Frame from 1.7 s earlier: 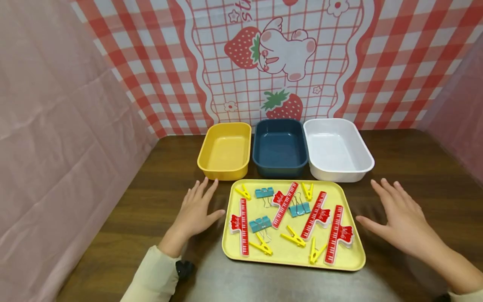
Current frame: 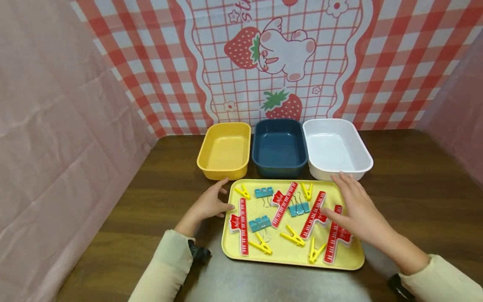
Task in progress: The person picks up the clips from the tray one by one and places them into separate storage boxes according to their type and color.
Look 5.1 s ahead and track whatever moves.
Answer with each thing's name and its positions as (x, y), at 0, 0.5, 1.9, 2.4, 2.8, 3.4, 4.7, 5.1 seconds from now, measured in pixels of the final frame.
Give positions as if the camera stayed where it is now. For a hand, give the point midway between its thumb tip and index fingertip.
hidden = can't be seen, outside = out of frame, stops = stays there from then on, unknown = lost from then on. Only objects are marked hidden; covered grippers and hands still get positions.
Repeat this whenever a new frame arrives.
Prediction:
teal binder clip: (299, 210) (299, 210) (299, 210) (299, 210) (299, 210) (299, 209) (291, 200) (283, 195)
right hand: (329, 192) (322, 192) (308, 195) (305, 190) (301, 191) (302, 197) (303, 189) (294, 185)

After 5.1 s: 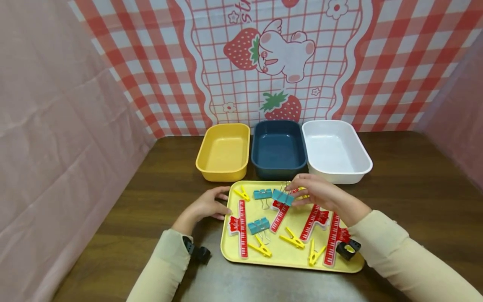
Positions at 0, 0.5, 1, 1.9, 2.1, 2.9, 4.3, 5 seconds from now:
teal binder clip: (283, 197) (276, 192) (264, 187) (249, 176) (246, 174) (236, 163) (232, 167) (232, 167)
right hand: (294, 186) (284, 182) (274, 177) (261, 168) (258, 166) (246, 156) (247, 150) (253, 158)

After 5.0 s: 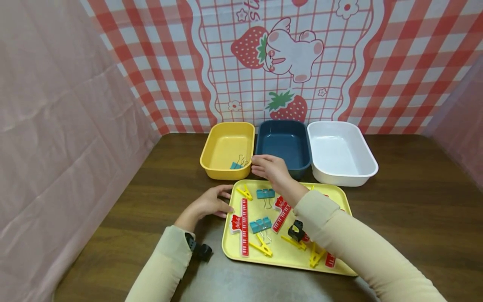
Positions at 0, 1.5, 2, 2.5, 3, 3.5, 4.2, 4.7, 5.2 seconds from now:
teal binder clip: (265, 194) (265, 194) (264, 194) (263, 193) (260, 188) (256, 182) (249, 174) (243, 166) (242, 160)
right hand: (257, 157) (265, 189) (266, 195) (266, 194) (262, 188) (256, 181) (252, 172) (247, 163) (247, 157)

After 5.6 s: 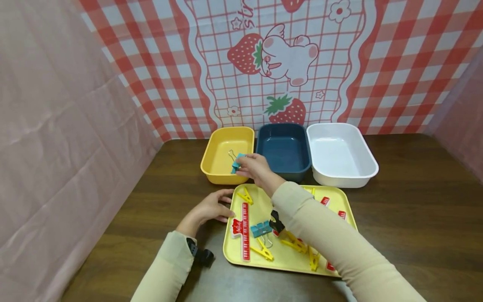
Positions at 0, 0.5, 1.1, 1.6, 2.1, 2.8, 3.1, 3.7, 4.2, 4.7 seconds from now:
teal binder clip: (239, 162) (231, 171) stops
right hand: (244, 158) (247, 155) (250, 160) (255, 163) (259, 171) (261, 188) (260, 196) (260, 219) (261, 234) (264, 235)

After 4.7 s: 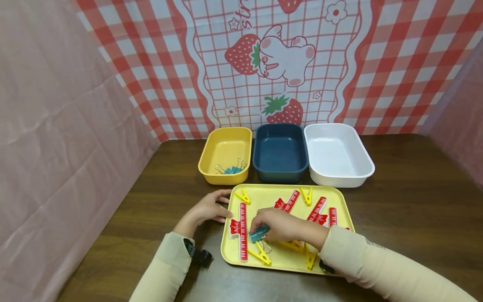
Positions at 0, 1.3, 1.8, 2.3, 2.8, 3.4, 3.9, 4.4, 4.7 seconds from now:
teal binder clip: (260, 233) (253, 215) (248, 205) (244, 192) (245, 181) (242, 170) (237, 165) (234, 161) (234, 161)
right hand: (262, 235) (256, 214) (252, 203) (248, 190) (249, 180) (247, 169) (243, 164) (240, 160) (241, 158)

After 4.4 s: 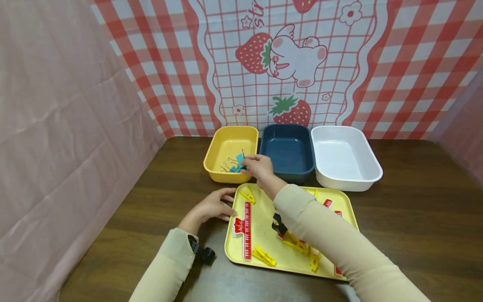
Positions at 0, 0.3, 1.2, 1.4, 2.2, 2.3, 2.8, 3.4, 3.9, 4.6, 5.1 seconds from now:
teal binder clip: (241, 160) (240, 160) (227, 168) stops
red piano-key clip: (289, 216) (289, 216) (289, 216) (289, 216) (289, 216) (289, 216) (289, 216) (289, 216) (290, 214) (282, 216) (279, 210)
right hand: (247, 159) (247, 157) (251, 160) (252, 162) (262, 173) (263, 175) (269, 188) (277, 205) (289, 214) (287, 212) (290, 208)

